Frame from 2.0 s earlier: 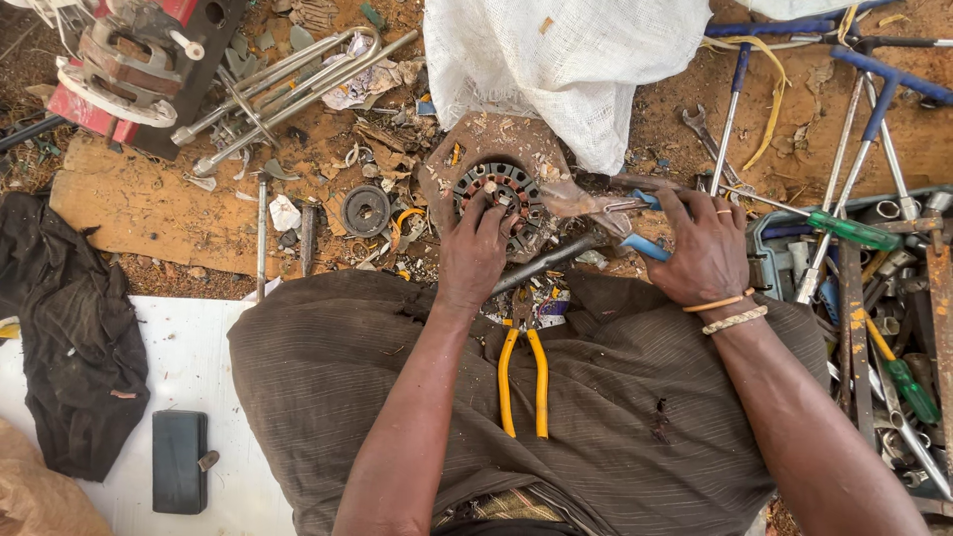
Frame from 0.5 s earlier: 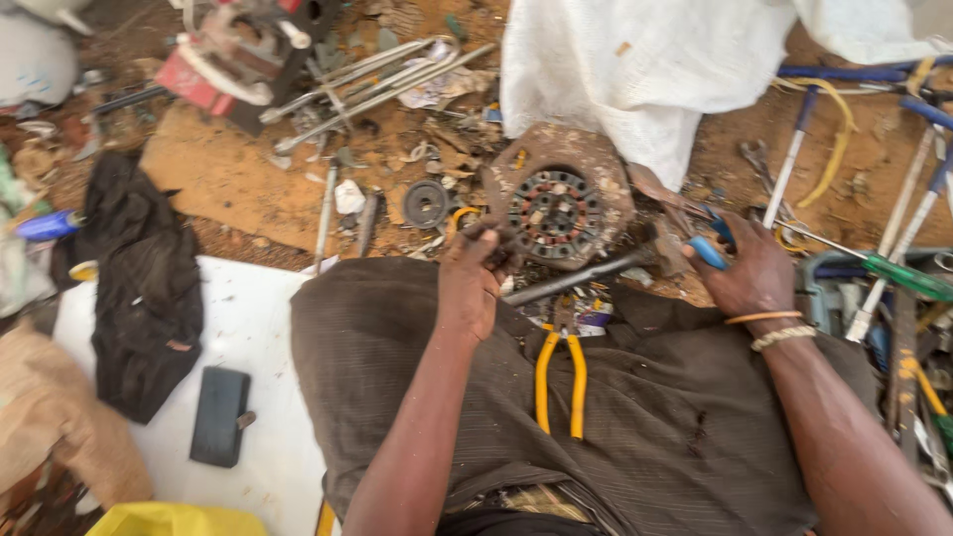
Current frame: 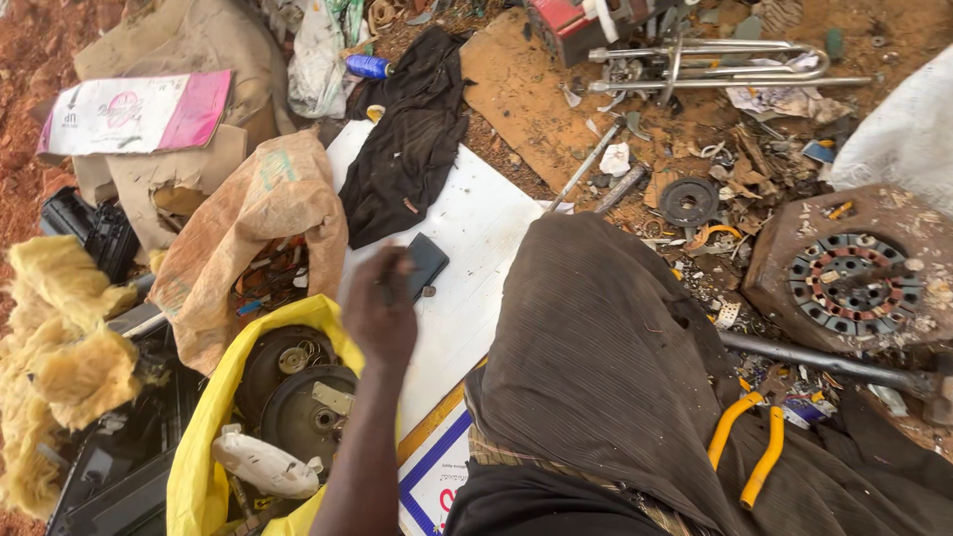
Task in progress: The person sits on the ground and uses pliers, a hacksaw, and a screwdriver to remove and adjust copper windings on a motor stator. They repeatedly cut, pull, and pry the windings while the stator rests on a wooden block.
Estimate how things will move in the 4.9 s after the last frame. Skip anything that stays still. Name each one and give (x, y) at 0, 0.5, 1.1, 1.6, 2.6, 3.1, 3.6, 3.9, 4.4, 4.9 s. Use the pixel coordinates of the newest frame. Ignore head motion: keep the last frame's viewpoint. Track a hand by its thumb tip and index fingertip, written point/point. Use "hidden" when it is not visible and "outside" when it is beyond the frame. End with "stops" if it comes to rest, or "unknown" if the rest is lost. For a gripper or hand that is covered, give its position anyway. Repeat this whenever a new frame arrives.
yellow-handled pliers: (755, 427) (755, 427) (755, 427) (738, 444) (762, 429) stops
rusty hacksaw: outside outside outside outside outside outside outside (951, 285) (928, 308) (930, 288)
round motor stator with copper windings: (852, 283) (852, 283) (852, 283) (852, 283) (852, 283) (861, 268) (868, 267) stops
left hand: (403, 258)/(395, 247) (404, 278)/(399, 266) (804, 341)/(811, 287) (768, 438)/(757, 387) (801, 350)/(796, 292) (812, 314)/(848, 231) (871, 230)/(854, 198) (869, 234)/(849, 209) (854, 239)/(845, 217) (848, 243)/(838, 223)

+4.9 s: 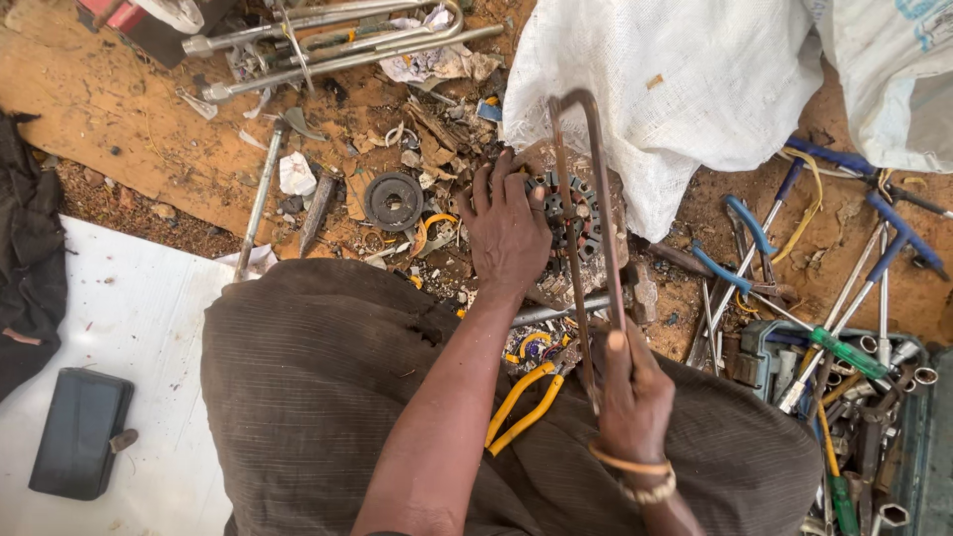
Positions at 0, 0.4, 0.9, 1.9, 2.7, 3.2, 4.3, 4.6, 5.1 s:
rusty hacksaw: (591, 246) (604, 216) (632, 226) (580, 206) (598, 264) (604, 256) (594, 233) (597, 256) (585, 270)
right hand: (619, 333)/(618, 311) (643, 298)/(626, 283) (661, 309)/(646, 291) (620, 318)/(626, 296) (632, 333)/(634, 308) (643, 318)/(641, 299) (627, 310)/(629, 294) (628, 337)/(630, 315) (603, 344)/(613, 319)

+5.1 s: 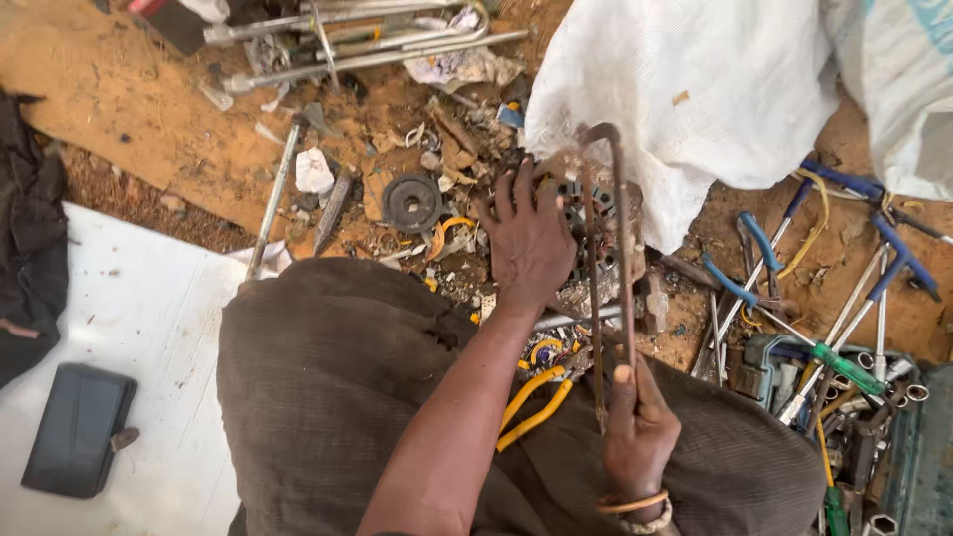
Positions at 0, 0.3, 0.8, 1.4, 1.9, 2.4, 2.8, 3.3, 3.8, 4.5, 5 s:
rusty hacksaw: (609, 278) (626, 189) (618, 260) (623, 213) (618, 235) (616, 260) (654, 219) (617, 266) (614, 169) (622, 281) (615, 262)
right hand: (620, 352)/(629, 327) (658, 273)/(641, 277) (644, 354)/(640, 329) (650, 300)/(640, 287) (642, 325)/(636, 304) (641, 325)/(636, 304) (675, 310)/(661, 291) (644, 358)/(635, 336) (638, 252)/(612, 259) (653, 345)/(632, 336) (640, 334)/(626, 320)

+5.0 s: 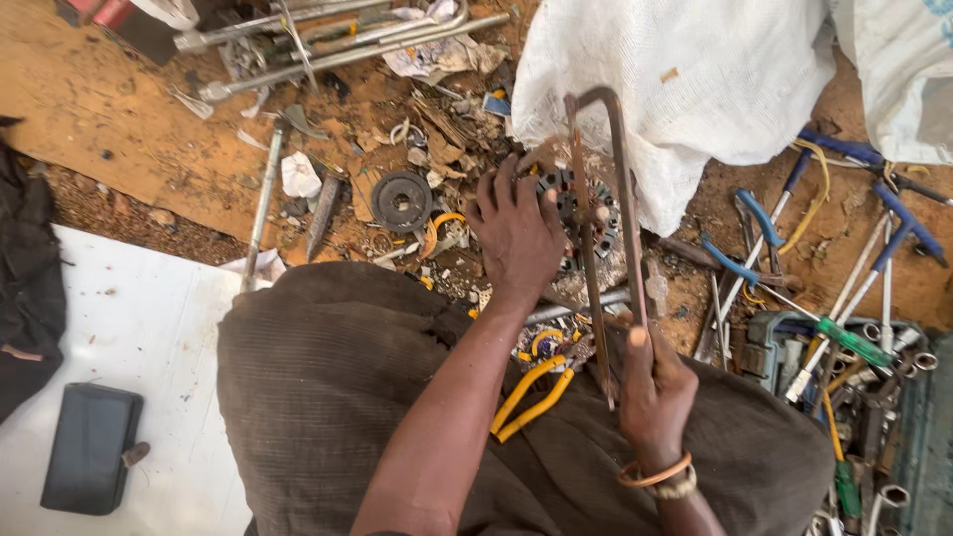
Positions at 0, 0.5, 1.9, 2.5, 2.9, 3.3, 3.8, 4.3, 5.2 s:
rusty hacksaw: (610, 246) (602, 203) (621, 239) (617, 179) (613, 197) (602, 196) (599, 174) (621, 244) (615, 253)
right hand: (639, 318)/(625, 304) (632, 289)/(615, 283) (653, 326)/(634, 306) (652, 277)/(627, 268) (647, 287)/(624, 277) (629, 291)/(608, 298) (626, 251)/(601, 266) (651, 336)/(630, 319) (643, 324)/(624, 318)

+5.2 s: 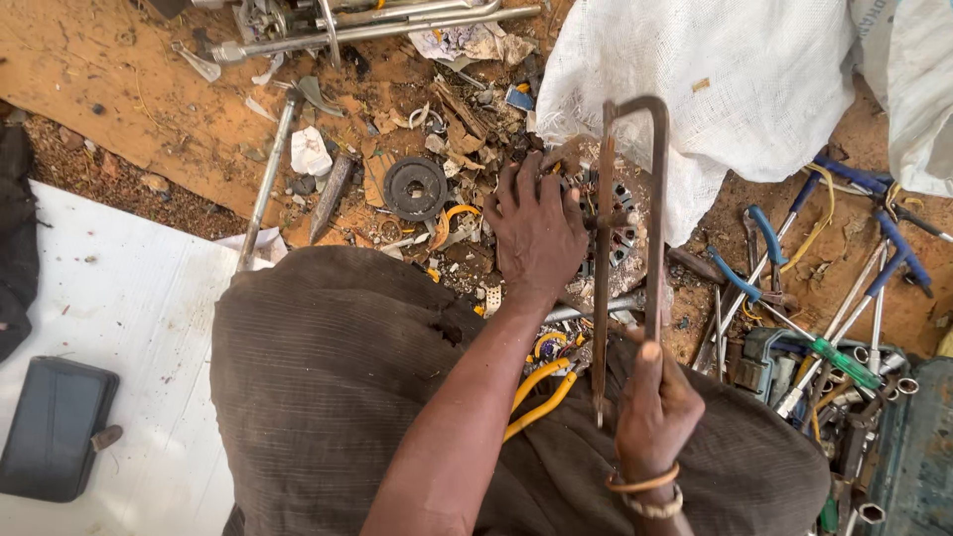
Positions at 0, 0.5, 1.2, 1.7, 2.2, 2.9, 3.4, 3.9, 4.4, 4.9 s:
rusty hacksaw: (630, 259) (628, 183) (661, 233) (629, 258) (633, 230) (639, 189) (635, 181) (701, 265) (631, 259) (619, 280)
right hand: (654, 332)/(634, 324) (653, 280)/(626, 278) (675, 326)/(649, 316) (650, 362)/(627, 344) (662, 324)/(634, 321) (673, 281)/(644, 287) (654, 267)/(629, 290) (717, 373)/(678, 342) (661, 368)/(628, 349) (646, 389)/(621, 369)

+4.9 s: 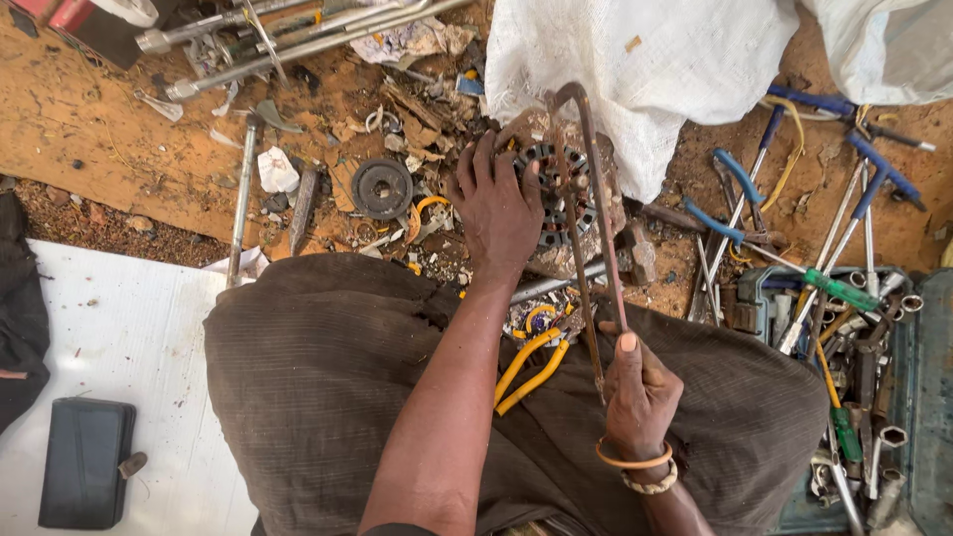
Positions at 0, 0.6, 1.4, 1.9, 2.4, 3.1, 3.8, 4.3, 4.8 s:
rusty hacksaw: (591, 241) (581, 191) (590, 229) (621, 209) (593, 228) (575, 143) (596, 199) (614, 196) (598, 223)
left hand: (532, 167)/(509, 156) (528, 168)/(512, 162) (526, 173)/(513, 154) (525, 169)/(509, 151) (531, 166)/(514, 153) (524, 173)/(508, 156) (528, 183)/(520, 137) (527, 177)/(513, 151) (530, 174)/(518, 142)
right hand: (632, 341)/(609, 327) (629, 281)/(604, 293) (635, 313)/(607, 310) (672, 305)/(638, 308) (639, 325)/(613, 316) (623, 252)/(596, 260) (634, 283)/(606, 279) (670, 297)/(635, 305) (633, 319)/(606, 307)

